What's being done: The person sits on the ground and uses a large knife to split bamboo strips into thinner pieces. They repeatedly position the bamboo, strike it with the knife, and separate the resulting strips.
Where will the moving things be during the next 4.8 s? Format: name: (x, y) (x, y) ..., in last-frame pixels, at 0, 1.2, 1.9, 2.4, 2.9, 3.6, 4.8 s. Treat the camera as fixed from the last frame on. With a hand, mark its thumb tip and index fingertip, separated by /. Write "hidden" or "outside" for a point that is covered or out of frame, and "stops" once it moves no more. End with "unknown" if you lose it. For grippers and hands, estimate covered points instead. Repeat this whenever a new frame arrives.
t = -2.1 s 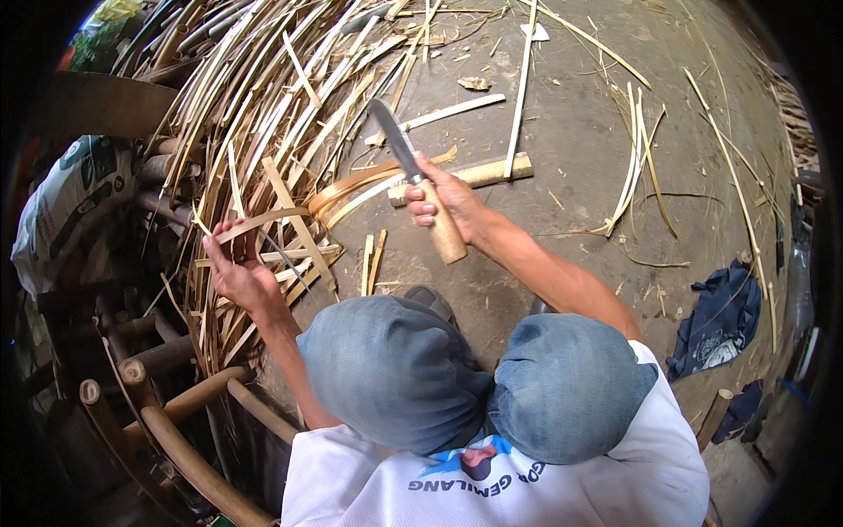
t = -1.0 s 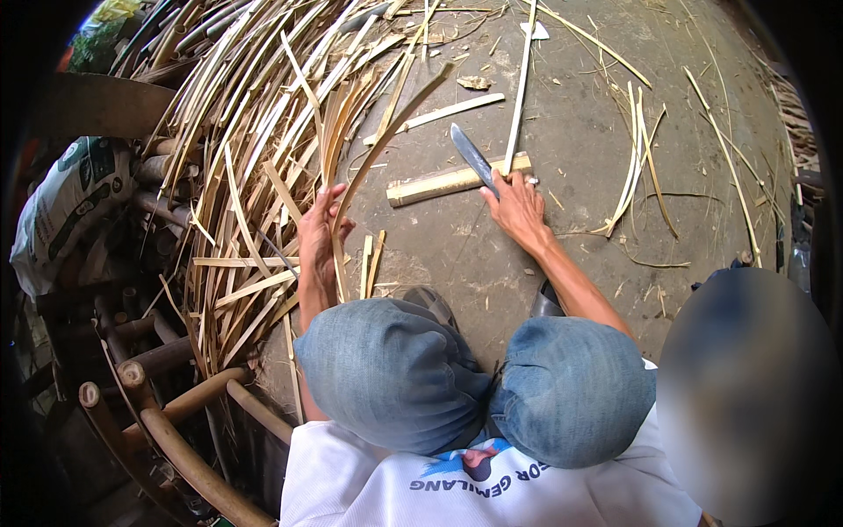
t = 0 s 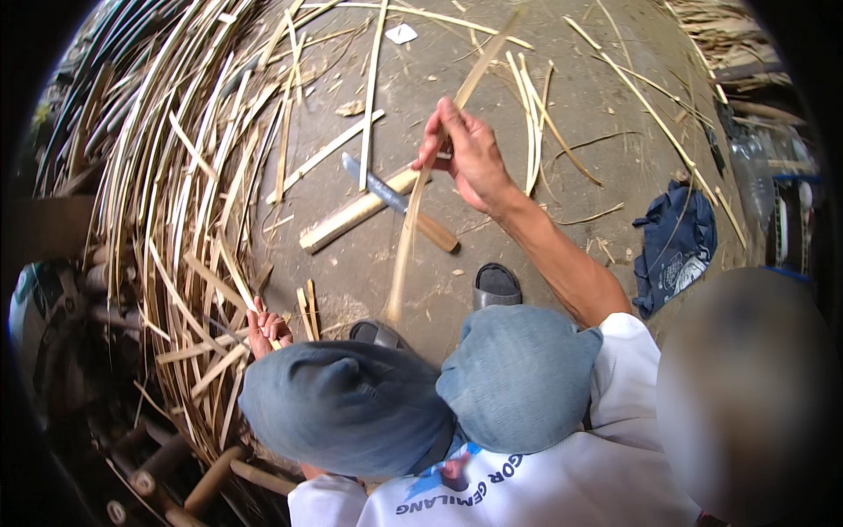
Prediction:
bamboo strip split into layers: (257, 314) (288, 246) (288, 264) (295, 275) hidden hidden (314, 227)
thin curved bamboo sliver: (432, 155) (482, 135) stops
pale curved bamboo sliver: hidden (335, 193) (361, 283) (400, 255) (431, 256) (566, 249) (476, 124)
left hand: (241, 309)/(253, 297) (279, 246)/(294, 241) (285, 251)/(300, 247) (281, 273)/(309, 280) (254, 305)/(276, 299) (275, 324)/(293, 322) (304, 205)/(330, 200)
right hand: (444, 109)/(426, 138) (338, 206)/(333, 210) (371, 270)/(367, 275) (408, 243)/(404, 249) (438, 247)/(436, 253) (568, 204)/(562, 207) (346, 143)/(341, 152)

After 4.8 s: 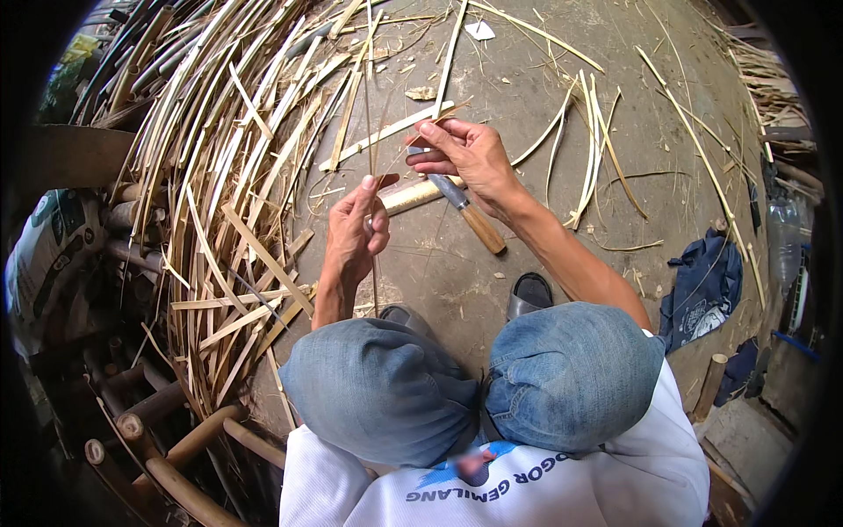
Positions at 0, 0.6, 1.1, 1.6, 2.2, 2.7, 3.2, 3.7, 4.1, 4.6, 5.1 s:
bamboo strip split into layers: (373, 204) (337, 229) (368, 208) (356, 235) (368, 246) (361, 241) (413, 219) (378, 194) (334, 227) (306, 256) (354, 261)
thin brown bamboo sliver: (419, 136) (438, 204) (425, 177) (430, 191) (477, 242) (573, 241) (563, 218) (552, 196) (543, 178) stops
golden bamboo sliver: hidden hidden hidden hidden hidden hidden (475, 135) (440, 144) (451, 212) (459, 220) (500, 223)
left hand: (369, 181)/(393, 181) (321, 203)/(334, 208) (352, 178)/(371, 187) (342, 220)/(358, 233) (358, 248)/(378, 246) (363, 282)/(383, 278) (372, 292)/(384, 290) (372, 177)/(397, 189) (316, 199)/(329, 211) (285, 230)/(298, 238) (323, 247)/(349, 245)
right hand: (426, 127)/(415, 136) (443, 177)/(433, 184) (398, 198)/(388, 200) (423, 199)/(411, 204) (482, 247)/(481, 258) (566, 209)/(557, 217) (477, 134)/(465, 148) (440, 136)/(428, 150) (442, 193)/(425, 206) (439, 239)/(431, 270) (483, 239)/(471, 276)

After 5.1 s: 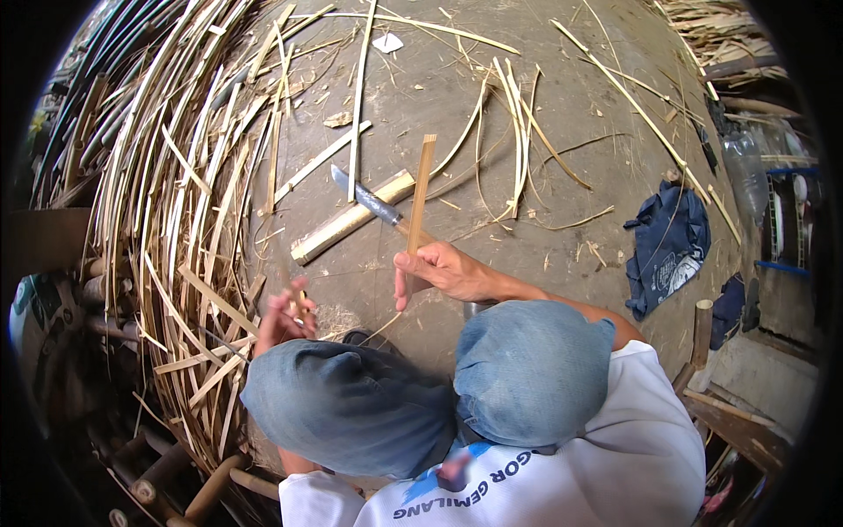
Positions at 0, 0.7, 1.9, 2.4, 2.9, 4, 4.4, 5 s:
bamboo strip split into layers: (298, 303) hidden (311, 279) (336, 276) (318, 254) (479, 150) (462, 149) (374, 164)
golden bamboo sliver: (415, 237) (524, 186) (488, 168) stops
flat bamboo strip with dark back: hidden hidden (266, 253) (286, 299) hidden (337, 245) (409, 153) (409, 153)
left hand: (265, 296)/(291, 288) (319, 337)/(338, 334) (267, 250)/(281, 259) (259, 280)/(265, 284) (288, 251)/(320, 249) (333, 214)/(338, 202) (405, 222)/(412, 223) (394, 251)/(401, 250)
right hand: (399, 258)/(400, 295) (548, 135)/(536, 145) (332, 168)/(332, 179) (319, 226)/(316, 246) (311, 256)/(306, 265) (467, 157)/(444, 166) (464, 159)/(450, 149) (374, 187)/(373, 166)

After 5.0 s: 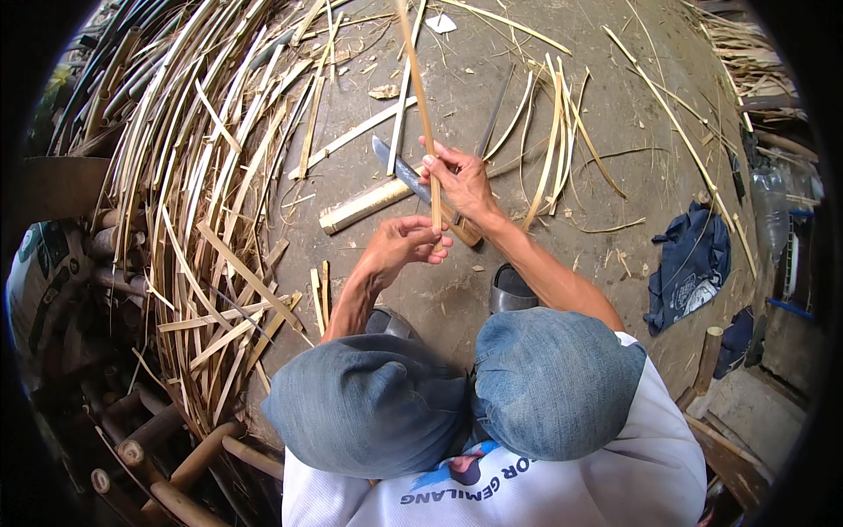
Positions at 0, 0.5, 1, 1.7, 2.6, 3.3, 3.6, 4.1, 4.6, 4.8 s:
large knife with wooden handle: (421, 188) (430, 195) (445, 214) (409, 218) (390, 188) (380, 229) (378, 228) (378, 227) (375, 227) (376, 219)
bamboo strip split into layers: (428, 138) (360, 207) (315, 255) (310, 264) (296, 255) (302, 262) (301, 263) (305, 263) (309, 265) (313, 266)
left hand: (436, 229)/(443, 229) (378, 288)/(379, 286) (372, 253)/(370, 246) (359, 241)/(358, 231) (352, 217)/(350, 229) (352, 218)/(360, 228) (350, 217)/(354, 225) (353, 219)/(356, 225) (358, 220)/(368, 224) (352, 215)/(366, 217)
right hand: (425, 161)/(425, 140) (450, 223)/(446, 194) (457, 229)/(469, 217) (411, 254)/(412, 242) (401, 200)/(385, 205) (401, 208)/(412, 269) (398, 211)/(410, 271) (401, 217)/(365, 227) (400, 216)/(378, 249) (404, 214)/(402, 267)

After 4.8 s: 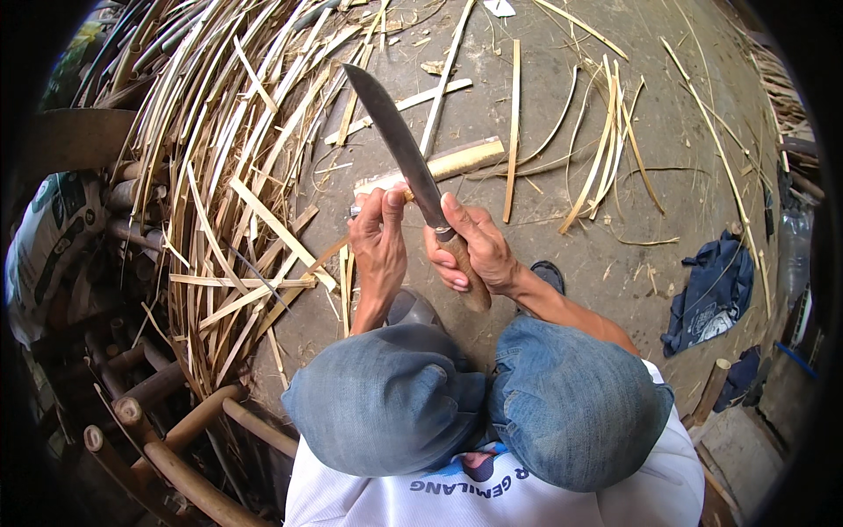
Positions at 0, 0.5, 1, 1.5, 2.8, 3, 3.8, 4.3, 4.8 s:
left hand: (395, 192)/(407, 195) (393, 194)/(401, 196) (398, 191)/(410, 195) (400, 195)/(413, 207) (400, 200)/(413, 199) (405, 200)/(416, 199) (416, 202)/(422, 208) (418, 201)/(427, 204) (433, 202)/(424, 216)
right hand: (453, 199)/(442, 254) (450, 195)/(431, 245) (455, 196)/(456, 257) (453, 198)/(417, 219) (448, 197)/(423, 235) (452, 194)/(431, 236) (458, 186)/(428, 213) (452, 194)/(428, 231) (454, 189)/(430, 228)

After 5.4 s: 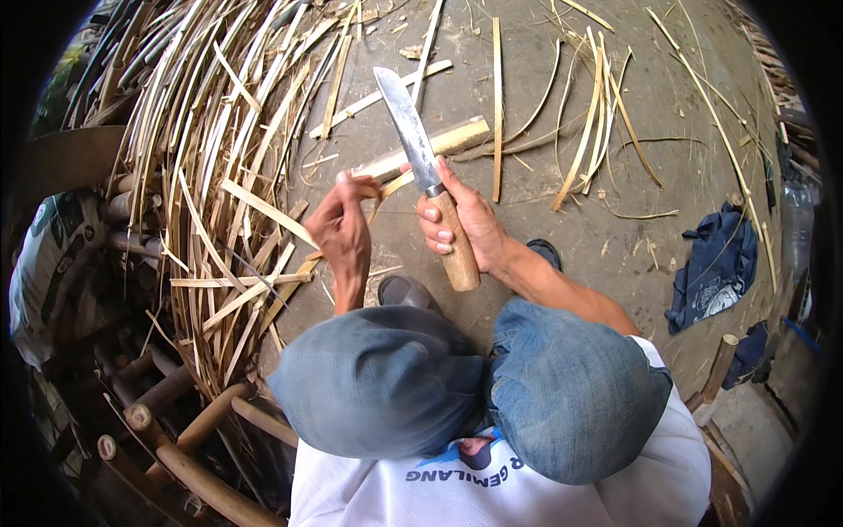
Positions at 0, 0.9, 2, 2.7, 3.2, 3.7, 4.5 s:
large knife with wooden handle: (429, 182) hidden (462, 185) stops
bamboo strip split into layers: (369, 204) (376, 208) (358, 243) (384, 208) (372, 216) (376, 203) (395, 214)
left hand: (355, 174)/(372, 181) (388, 130)/(403, 155) (301, 162)/(331, 171) (341, 199)/(345, 207) (307, 186)/(359, 182) (313, 205)/(322, 217) (316, 237)/(334, 237)
right hand: (446, 158)/(414, 181) (403, 151)/(401, 144) (358, 238)/(350, 247) (381, 195)/(367, 208) (392, 177)/(369, 196) (381, 195)/(365, 208) (397, 210)/(372, 229)

